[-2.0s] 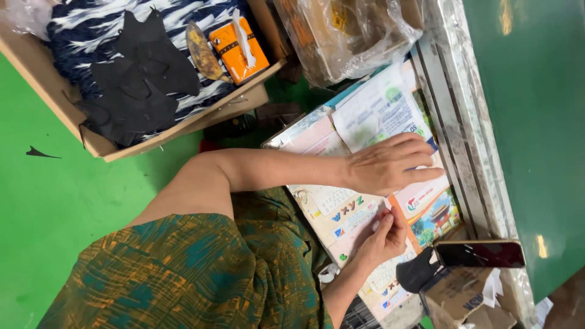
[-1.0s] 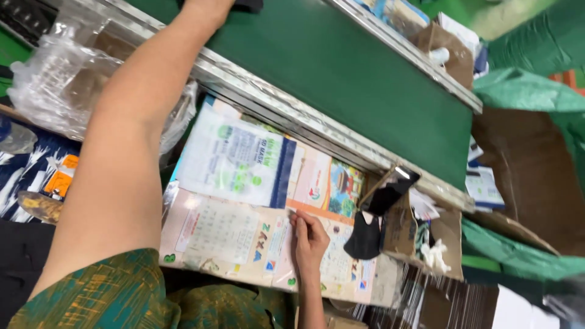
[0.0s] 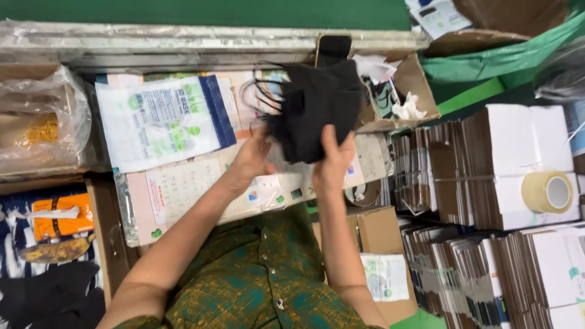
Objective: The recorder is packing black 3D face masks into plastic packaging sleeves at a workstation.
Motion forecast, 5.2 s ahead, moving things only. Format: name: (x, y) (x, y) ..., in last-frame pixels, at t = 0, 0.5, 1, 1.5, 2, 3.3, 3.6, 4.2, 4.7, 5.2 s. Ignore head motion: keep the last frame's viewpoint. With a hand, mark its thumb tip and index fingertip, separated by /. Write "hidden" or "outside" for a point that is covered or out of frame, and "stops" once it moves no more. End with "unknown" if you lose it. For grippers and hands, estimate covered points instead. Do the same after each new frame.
stack of black masks: (315, 110) (272, 149) (277, 166) (298, 134) (288, 140) (292, 143) (332, 129) hidden hidden hidden
white and blue mask sleeve: (165, 121) (165, 121) (165, 121) (156, 128) (200, 127) (283, 96) (302, 154) (287, 155) (303, 161) (278, 165)
left hand: (275, 161)/(273, 124) (269, 159)/(263, 121) (274, 170)/(276, 134) (220, 104)/(200, 95) (245, 129)/(242, 128) (301, 129)/(287, 79) (309, 144)/(314, 113) (301, 153)/(302, 133) (310, 157)/(309, 151) (282, 161)/(273, 158)
right hand: (327, 127)/(336, 110) (276, 168)/(285, 134) (273, 174)/(279, 130) (291, 146)/(301, 129) (283, 155)/(290, 139) (302, 149)/(315, 129) (319, 159)/(324, 149) (315, 164)/(310, 154) (322, 161)/(327, 154) (295, 157)/(301, 157)

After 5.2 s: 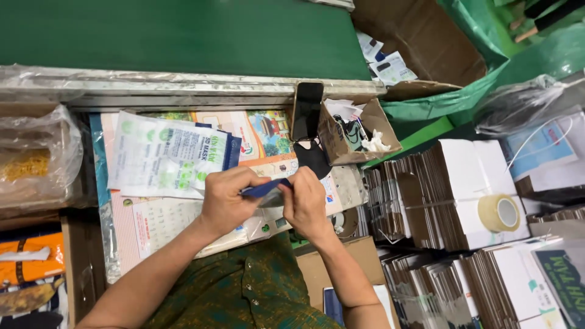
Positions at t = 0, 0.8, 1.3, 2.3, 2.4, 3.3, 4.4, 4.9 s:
bread in clear plastic bag: hidden outside outside outside (21, 318) outside (124, 234) (231, 324)
left hand: (272, 185)/(264, 182) outside outside (96, 263)/(100, 247) (66, 266)/(59, 252) outside (161, 219)/(143, 181) outside/(205, 327)

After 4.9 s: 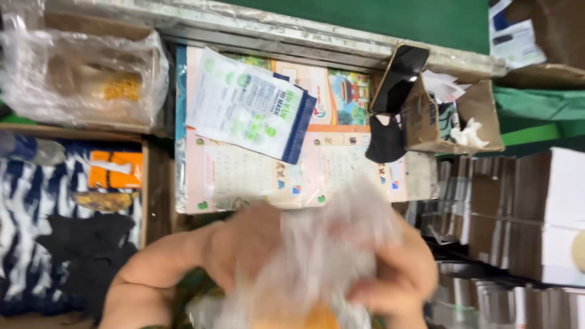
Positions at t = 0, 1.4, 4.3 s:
bread in clear plastic bag: (306, 279) (307, 268) (278, 243)
left hand: (260, 288)/(275, 274) (289, 301)/(286, 308) (259, 223)/(265, 170)
right hand: (344, 292)/(340, 225) (397, 303)/(388, 304) (269, 285)/(247, 285)

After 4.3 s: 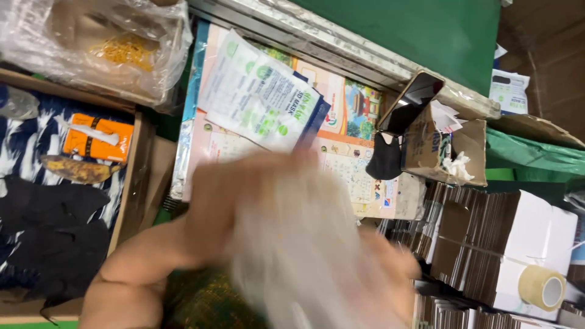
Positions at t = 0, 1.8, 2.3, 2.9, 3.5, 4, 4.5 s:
stack of black masks: hidden hidden hidden outside (409, 216) (357, 146) (326, 203)
bread in clear plastic bag: (302, 247) (98, 220) (108, 208) stops
left hand: (298, 227)/(319, 175) (103, 207)/(83, 192) (210, 1)/outside outside (290, 125)/(307, 91) (344, 174)/(345, 155) (318, 199)/(332, 161)
right hand: (289, 289)/(276, 291) (291, 288)/(259, 286) unknown

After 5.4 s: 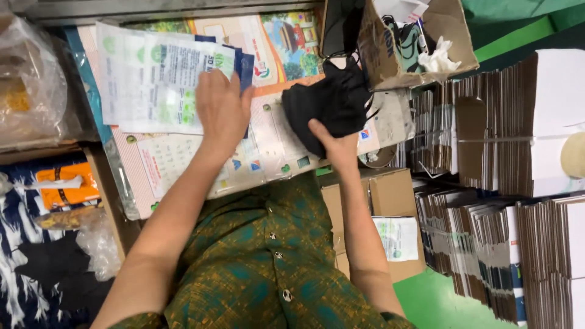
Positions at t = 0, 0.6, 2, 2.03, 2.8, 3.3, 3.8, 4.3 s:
stack of black masks: (326, 110) (287, 108) hidden hidden hidden hidden hidden hidden
white and blue mask sleeve: (171, 80) (207, 92) (312, 138) (314, 137) (330, 121) outside outside outside
white and blue mask sleeve: hidden hidden (271, 157) (271, 157) (271, 157) (247, 105) (176, 82) (160, 87)
left hand: (251, 93)/(245, 80) (257, 102)/(254, 101) (292, 123)/(298, 104) (293, 122)/(299, 106) (313, 107)/(309, 98) (305, 143)/(305, 112) (243, 122)/(235, 88) (224, 111)/(214, 80)
right hand: (307, 130)/(319, 115) (281, 124)/(288, 103) (323, 136)/(332, 107) (327, 135)/(338, 108) (335, 110)/(346, 104) outside (331, 93)/(324, 90) (263, 100)/(270, 110)

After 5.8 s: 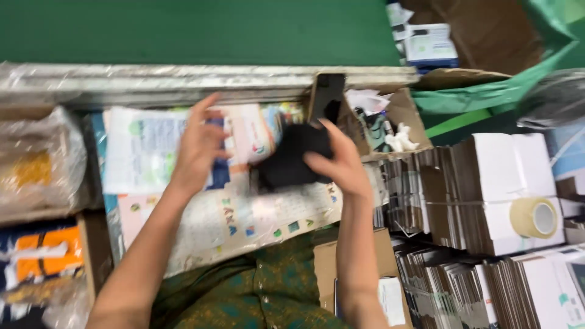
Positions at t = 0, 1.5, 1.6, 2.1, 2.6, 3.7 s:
stack of black masks: (294, 157) (281, 207) (285, 225) (301, 170) (278, 172) hidden
white and blue mask sleeve: (165, 151) (165, 151) (165, 151) (193, 160) (214, 166) (284, 183)
left hand: (228, 134)/(222, 106) (273, 214)/(282, 177) (277, 220)/(296, 190) (241, 167)/(233, 156) (249, 166)/(249, 159) (285, 187)/(287, 161)
right hand: (302, 153)/(306, 126) (269, 210)/(280, 165) (271, 207)/(278, 165) (289, 181)/(301, 164) (269, 180)/(276, 164) (291, 190)/(287, 180)

